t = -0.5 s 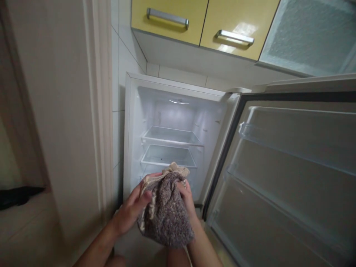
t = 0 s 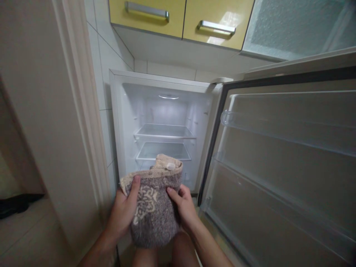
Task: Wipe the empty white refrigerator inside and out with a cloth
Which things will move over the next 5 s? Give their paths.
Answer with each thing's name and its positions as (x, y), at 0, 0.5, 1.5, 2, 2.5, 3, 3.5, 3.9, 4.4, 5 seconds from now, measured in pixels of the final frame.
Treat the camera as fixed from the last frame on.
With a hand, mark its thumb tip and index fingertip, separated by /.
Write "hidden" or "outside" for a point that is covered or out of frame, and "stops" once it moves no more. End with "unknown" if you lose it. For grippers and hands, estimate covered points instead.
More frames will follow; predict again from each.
gray-brown patterned cloth: (155, 203) (153, 227) (128, 231) (166, 238) (160, 235) (164, 229) (159, 236) (155, 224) (148, 229) (151, 232)
right hand: (167, 191)/(165, 188) (172, 194)/(178, 170) (177, 222)/(173, 227) (157, 216)/(156, 211) (164, 213)/(164, 209) (168, 208)/(170, 195) (162, 208)/(162, 198) (165, 228)/(170, 221) (164, 243)/(161, 223) (166, 246)/(172, 230)

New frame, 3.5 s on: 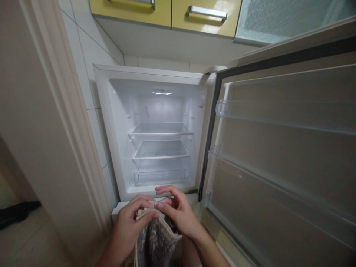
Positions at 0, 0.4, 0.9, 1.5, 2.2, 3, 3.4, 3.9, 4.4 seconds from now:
gray-brown patterned cloth: (156, 237) (151, 225) (143, 232) (148, 233) (159, 228) (177, 217) (170, 226) (170, 231) (182, 197)
left hand: (156, 210)/(152, 213) (152, 206)/(146, 209) (146, 212)/(139, 212) (153, 217)/(148, 219) (152, 216)/(150, 218) (165, 212)/(156, 192) (161, 228)/(162, 202) (154, 242)/(158, 227) (138, 195)/(142, 195)
right hand: (158, 208)/(158, 197) (161, 228)/(167, 221) (160, 245)/(157, 224) (164, 247)/(170, 230) (180, 218)/(180, 217) (186, 194)/(182, 188) (176, 227)/(176, 203) (182, 235)/(177, 226) (191, 184)/(189, 186)

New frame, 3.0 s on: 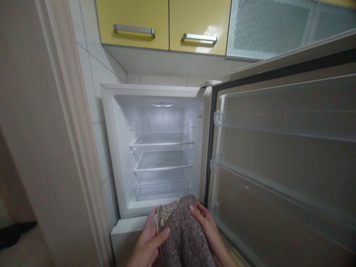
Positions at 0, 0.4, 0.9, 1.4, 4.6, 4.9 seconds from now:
gray-brown patterned cloth: (181, 233) (175, 245) (175, 251) (186, 210) (159, 133) (145, 136)
left hand: (169, 227)/(158, 205) (165, 247)/(165, 217) (157, 265)/(162, 247) (140, 209)/(144, 210) unknown
right hand: (190, 206)/(185, 200) (181, 246)/(180, 218) (188, 256)/(183, 244) (194, 195)/(193, 197) (150, 134)/(151, 134) (135, 139)/(137, 137)

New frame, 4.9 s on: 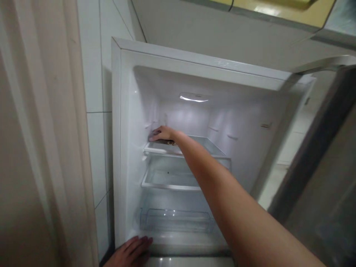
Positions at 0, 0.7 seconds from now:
gray-brown patterned cloth: (162, 138) (205, 159)
right hand: (149, 141)/(152, 138) (193, 152)/(196, 150)

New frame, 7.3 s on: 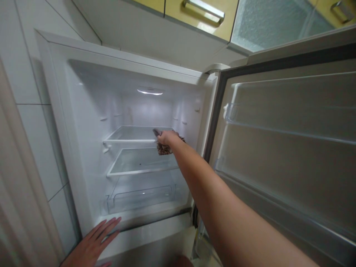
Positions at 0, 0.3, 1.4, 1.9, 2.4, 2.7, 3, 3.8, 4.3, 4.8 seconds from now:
gray-brown patterned cloth: (166, 143) (170, 140) (145, 140) (167, 140) (153, 137) (141, 141) (147, 149) (147, 140) stops
left hand: (109, 257)/(121, 233) (109, 258)/(121, 233) (105, 262)/(121, 233) (106, 262)/(121, 233) outside/(121, 234) (106, 264)/(120, 234) (108, 258)/(119, 233) stops
right hand: (154, 138)/(156, 137) (158, 135)/(161, 135) (137, 138)/(135, 134) (157, 134)/(160, 132) (137, 137)/(141, 134) (131, 138)/(132, 136) (129, 142)/(136, 140) (141, 141)/(138, 138) stops

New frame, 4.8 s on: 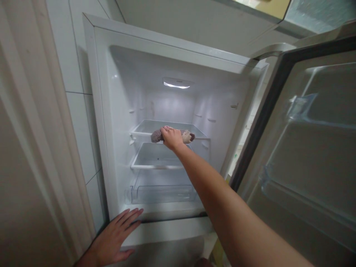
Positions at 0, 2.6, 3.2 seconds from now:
gray-brown patterned cloth: (172, 136) (192, 130) (185, 140)
right hand: (165, 136)/(162, 134) (183, 125)/(187, 124) (176, 133)/(179, 131)

